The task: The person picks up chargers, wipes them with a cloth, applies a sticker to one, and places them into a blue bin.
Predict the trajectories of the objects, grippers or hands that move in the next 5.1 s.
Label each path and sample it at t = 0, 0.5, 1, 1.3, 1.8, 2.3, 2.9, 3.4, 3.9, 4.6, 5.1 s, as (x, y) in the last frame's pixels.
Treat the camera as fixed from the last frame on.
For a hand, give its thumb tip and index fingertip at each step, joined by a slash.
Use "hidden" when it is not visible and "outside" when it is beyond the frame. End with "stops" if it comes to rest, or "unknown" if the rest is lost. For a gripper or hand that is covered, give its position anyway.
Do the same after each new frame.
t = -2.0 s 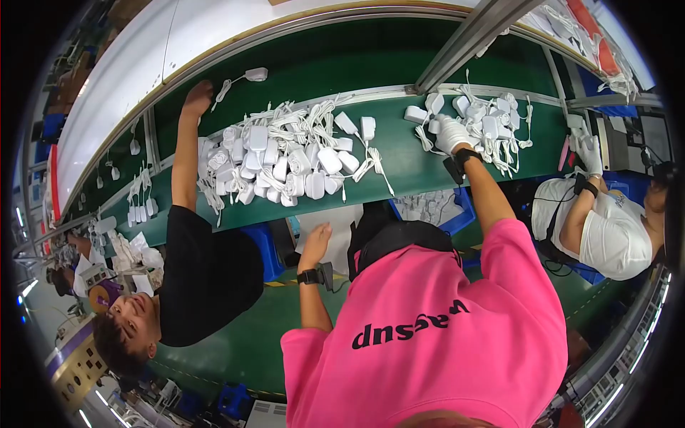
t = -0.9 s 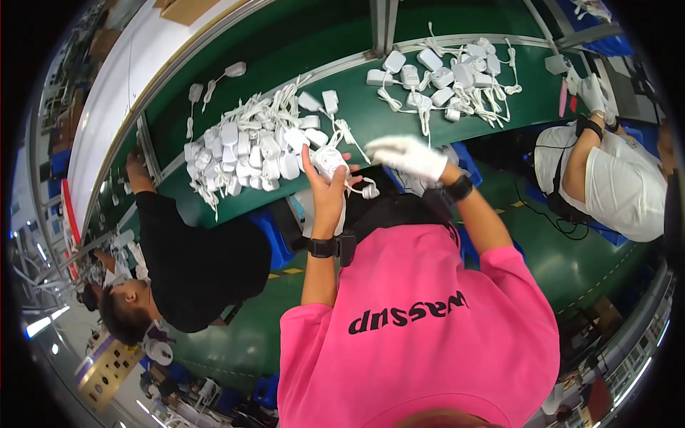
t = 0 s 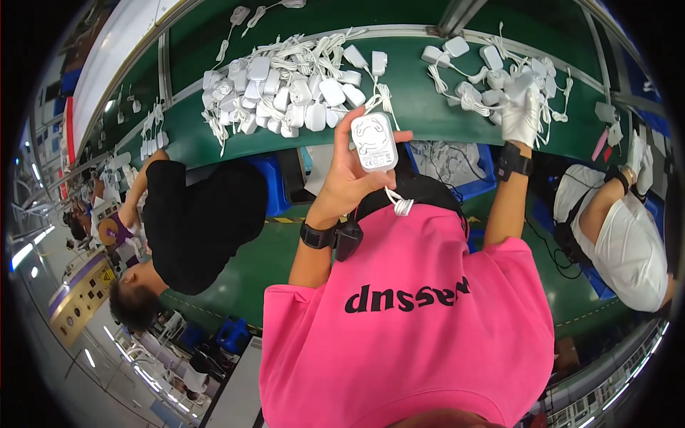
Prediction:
white charger with bundled cable: (374, 142) (396, 167) (397, 184) (399, 191) (397, 199) (397, 196) (391, 188) (393, 191) (397, 202) (405, 224) (385, 178)
white charger with bundled cable: (521, 90) (439, 168) (437, 183) (438, 194) (434, 200) (435, 199) (429, 193) (428, 195) (434, 203) (443, 225) (456, 189)
left hand: (389, 173)/(361, 105) (399, 209)/(379, 126) (397, 231)/(383, 138) (395, 241)/(389, 143) (390, 252)/(387, 152) (401, 235)/(383, 152) (407, 218)/(383, 146) (408, 218)/(390, 154) (410, 226)/(391, 164) (416, 239)/(418, 210) (367, 176)/(379, 139)
right hand: (526, 91)/(526, 79) (429, 203)/(445, 135) (441, 234)/(438, 158) (438, 245)/(449, 157) (445, 251)/(439, 162) (434, 241)/(441, 157) (441, 217)/(435, 163) (426, 227)/(430, 164) (418, 234)/(430, 179) (419, 238)/(439, 206) (444, 225)/(475, 148)

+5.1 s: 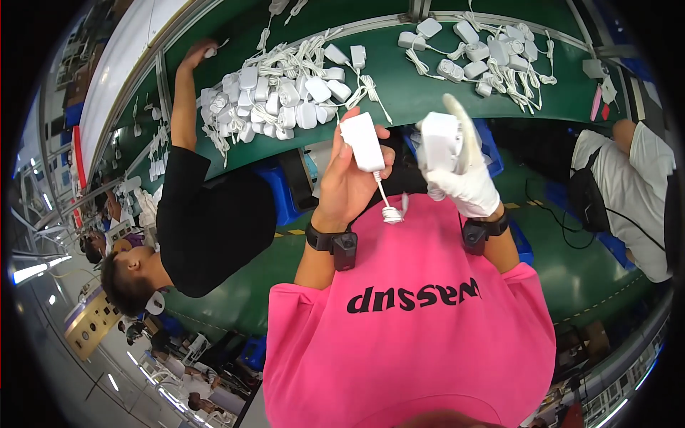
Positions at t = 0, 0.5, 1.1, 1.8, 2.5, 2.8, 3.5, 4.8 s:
white charger with bundled cable: (363, 142) (377, 141) (373, 131) (374, 132) (392, 141) (395, 140) (389, 136) (367, 127)
white charger with bundled cable: (441, 143) (432, 139) (431, 122) (401, 125) (420, 136) (422, 143) (416, 142) (397, 128)
left hand: (341, 139)/(353, 108) (363, 141)/(360, 101) (374, 142)/(355, 97) (338, 110)/(381, 100) (361, 105)/(402, 106) (362, 104)/(405, 105) (354, 99)/(396, 99) (338, 98)/(385, 93)
right hand: (431, 177)/(451, 99) (423, 179)/(434, 100) (431, 144)/(421, 121) (401, 148)/(418, 145) (394, 130)/(389, 111) (397, 119)/(395, 112) (392, 116)/(386, 104) (402, 87)/(386, 90)

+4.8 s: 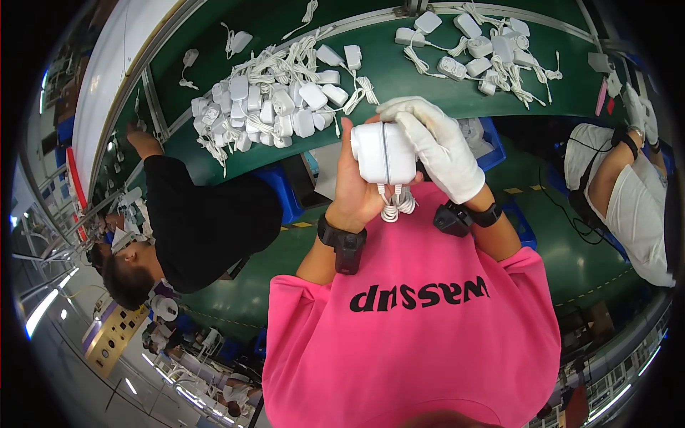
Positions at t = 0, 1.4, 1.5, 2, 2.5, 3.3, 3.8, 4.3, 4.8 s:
white charger with bundled cable: (369, 153) (396, 111) (416, 127) (512, 219) (555, 268) (608, 265) hidden hidden hidden
white charger with bundled cable: (400, 153) (417, 117) (434, 135) (519, 226) (555, 276) (608, 271) hidden hidden hidden
left hand: (337, 122)/(387, 114) (384, 87)/(417, 92) (408, 103)/(436, 113) (514, 197)/(522, 208) (569, 252)/(564, 264) (615, 252)/(609, 262) (616, 237)/(611, 245) (614, 239)/(606, 242) (607, 244)/(599, 242)
right hand: (406, 118)/(389, 117) (465, 171)/(458, 172) (490, 188)/(484, 184) (543, 229)/(537, 225) (576, 275)/(573, 265) (613, 234)/(611, 227) (635, 243)/(633, 235) (610, 254)/(610, 240) (604, 248)/(600, 239)

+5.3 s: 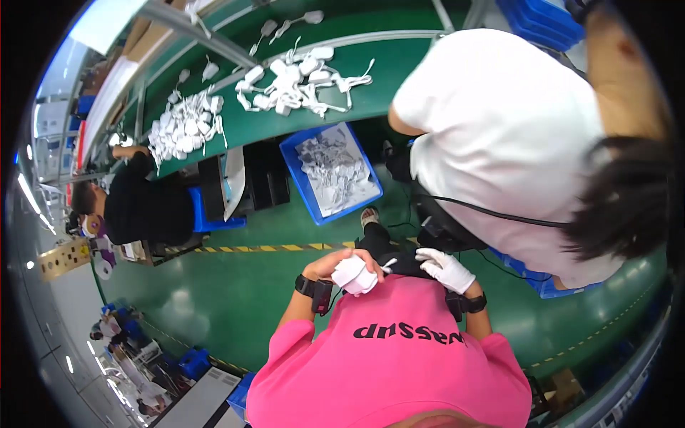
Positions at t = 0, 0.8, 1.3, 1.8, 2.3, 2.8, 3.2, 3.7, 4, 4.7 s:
white charger with bundled cable: (348, 273) (270, 268) (226, 225) (221, 245) (254, 270) (253, 254) (244, 245) (239, 240) (243, 244) (239, 182)
white charger with bundled cable: (362, 280) (282, 263) (237, 224) (231, 248) (263, 271) (262, 255) (252, 247) (247, 242) (251, 245) (250, 185)
shallow blue plastic bin: (332, 171) (332, 171) (332, 171) (332, 171) (349, 173) (339, 179) (338, 175) (340, 165) (353, 147) hidden
left hand: (357, 250)/(372, 272) (256, 253)/(274, 250) (218, 211)/(232, 212) (219, 231)/(232, 235) (250, 261)/(263, 266) (250, 244)/(262, 250) (242, 236)/(253, 241) (236, 230)/(248, 236) (238, 235)/(250, 239) (237, 167)/(251, 173)
right hand: (425, 269)/(418, 257) (361, 220)/(361, 210) (332, 209)/(336, 200) (339, 224)/(341, 224) (361, 215)/(362, 216) (329, 228)/(331, 226) (314, 218)/(317, 216) (326, 185)/(325, 185) (307, 160)/(308, 156) (342, 162)/(347, 156)

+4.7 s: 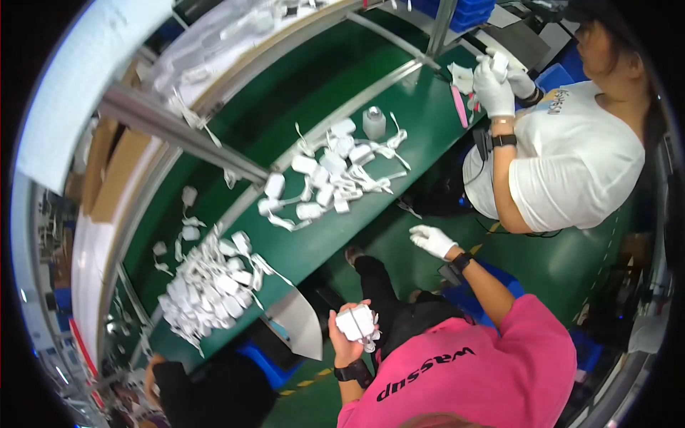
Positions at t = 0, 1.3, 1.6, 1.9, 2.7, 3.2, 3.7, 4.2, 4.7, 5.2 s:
white charger with bundled cable: (349, 325) (299, 267) (286, 251) (280, 229) (266, 227) (266, 228) (275, 225) (251, 232) (225, 240) hidden
white charger with bundled cable: (364, 320) (315, 263) (305, 245) (301, 219) (286, 209) (287, 208) (270, 211) (254, 214) (238, 218) hidden
white wiping cloth: (461, 77) (439, 77) (407, 102) (373, 117) (417, 92) (374, 107) (250, 190) (239, 230) (280, 179) (213, 229)
small translucent bottle with metal pump top: (374, 122) (374, 122) (374, 122) (378, 117) (392, 104) (378, 124) stops
left hand: (332, 312)/(355, 309) (280, 254)/(304, 251) (268, 235)/(291, 225) (256, 215)/(284, 202) (239, 215)/(265, 190) (239, 216)/(264, 189) (253, 221)/(275, 198) (244, 227)/(255, 201) (195, 241)/(214, 208) (214, 246)/(235, 210)
right hand: (415, 239)/(412, 231) (451, 83)/(450, 82) (405, 112)/(407, 105) (374, 132)/(372, 114) (399, 97)/(405, 82) (386, 116)/(387, 101) (282, 215)/(270, 194) (271, 252)/(254, 223) (321, 158)/(297, 175) (264, 235)/(245, 219)

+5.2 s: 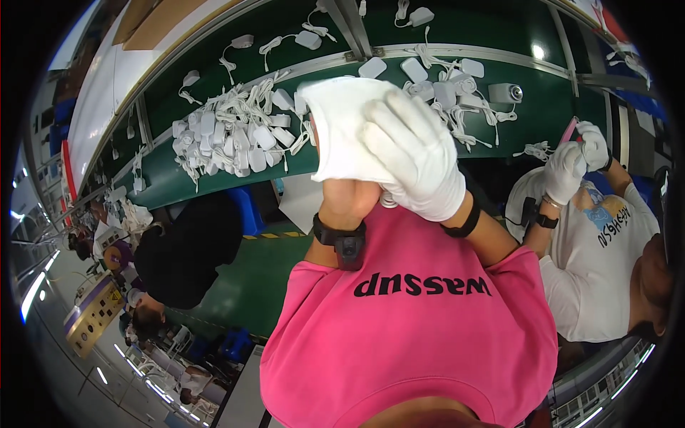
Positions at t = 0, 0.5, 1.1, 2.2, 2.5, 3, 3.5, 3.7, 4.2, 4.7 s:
white charger with bundled cable: hidden hidden (323, 131) (333, 142) (359, 137) (371, 158) (380, 146) (381, 141) (394, 118) (384, 153)
white charger with bundled cable: hidden hidden (356, 116) (351, 136) (376, 135) (385, 162) (395, 152) (399, 146) (427, 127) (423, 151)
white wiping cloth: (348, 128) (365, 151) (466, 119) (458, 142) (481, 121) stops
small thin metal blade: hidden hidden hidden hidden hidden hidden hidden hidden (512, 139) (426, 156)
left hand: (307, 123)/(354, 96) (318, 125)/(368, 95) (277, 110)/(328, 77) (312, 123)/(347, 110) (334, 113)/(368, 108) (357, 131)/(384, 139) (365, 120)/(394, 131) (365, 113)/(396, 123) (370, 81)/(425, 96) (351, 102)/(417, 115)
right hand: (391, 159)/(381, 131) (390, 173)/(381, 149) (493, 146)/(471, 126) (464, 139)/(460, 126) (497, 124)/(504, 117) (588, 122)/(591, 124) (584, 116)/(584, 112) (560, 114)/(563, 109) (502, 146)/(488, 136) (447, 176)/(447, 153)

